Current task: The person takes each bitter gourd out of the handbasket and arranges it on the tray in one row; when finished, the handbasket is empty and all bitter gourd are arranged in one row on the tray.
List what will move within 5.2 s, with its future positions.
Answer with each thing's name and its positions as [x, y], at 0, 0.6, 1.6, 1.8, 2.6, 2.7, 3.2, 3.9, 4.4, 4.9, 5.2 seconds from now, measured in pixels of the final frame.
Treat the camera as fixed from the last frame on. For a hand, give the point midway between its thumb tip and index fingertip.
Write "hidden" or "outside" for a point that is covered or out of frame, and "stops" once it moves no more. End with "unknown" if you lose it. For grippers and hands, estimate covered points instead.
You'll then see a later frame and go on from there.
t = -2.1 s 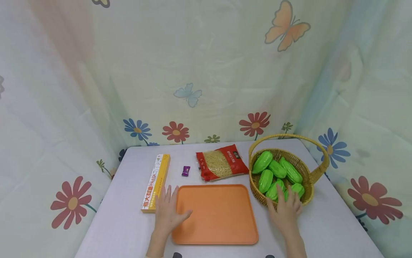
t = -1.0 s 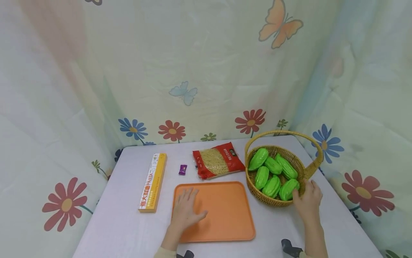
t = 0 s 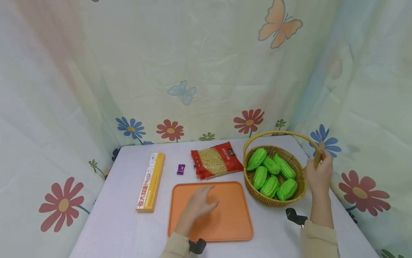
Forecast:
left hand: [226, 193] [233, 187] [255, 176] [258, 176] [265, 178] [266, 179] [270, 181] [269, 183] [272, 179] stops
right hand: [328, 153] [323, 146] [323, 148] [324, 148] [326, 154] stops

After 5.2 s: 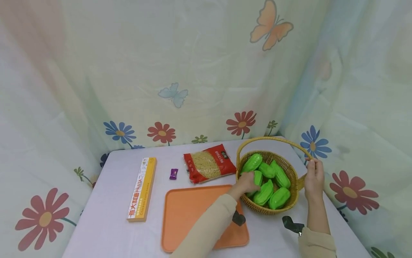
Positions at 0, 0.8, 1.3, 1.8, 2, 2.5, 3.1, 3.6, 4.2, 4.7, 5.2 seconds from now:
green bitter gourd: [257, 179] [255, 176] [251, 174] [242, 176] [235, 178] [217, 184] [198, 195] [187, 204] [177, 209] [173, 211] [171, 215]
left hand: [267, 181] [264, 173] [257, 170] [246, 173] [240, 175] [223, 182] [202, 192] [192, 200] [183, 206] [179, 210] [177, 215]

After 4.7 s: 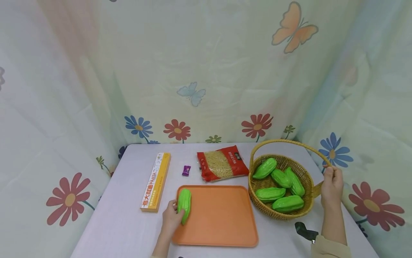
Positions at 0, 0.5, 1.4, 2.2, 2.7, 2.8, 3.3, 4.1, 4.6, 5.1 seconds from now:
left hand: [189, 206] [187, 210] [188, 204] [209, 199] [237, 202] [241, 203] [253, 202] [269, 197] [278, 195] [282, 197]

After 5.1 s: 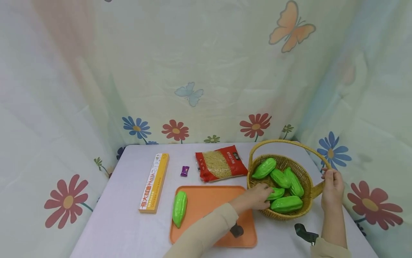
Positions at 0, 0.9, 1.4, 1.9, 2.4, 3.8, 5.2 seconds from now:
green bitter gourd: [274, 193] [276, 195] [277, 195] [277, 195] [277, 192] [244, 178] [208, 197]
left hand: [281, 197] [282, 197] [282, 197] [283, 197] [283, 192] [252, 176] [214, 195]

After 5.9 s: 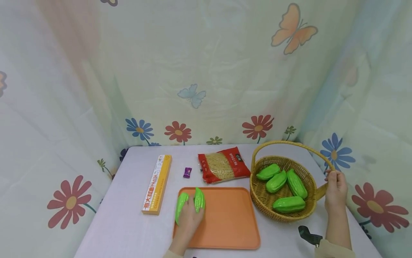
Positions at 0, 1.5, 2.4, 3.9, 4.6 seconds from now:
green bitter gourd: [199, 203] [198, 204] [196, 205] [194, 211] [194, 211]
left hand: [206, 202] [207, 205] [206, 205] [230, 195] [245, 193]

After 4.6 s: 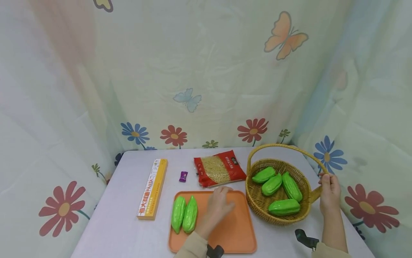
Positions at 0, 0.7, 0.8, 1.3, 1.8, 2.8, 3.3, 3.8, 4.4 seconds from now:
left hand: [241, 196] [255, 193] [256, 193] [261, 191] [270, 195] [288, 209] [292, 207] [297, 210] [297, 208]

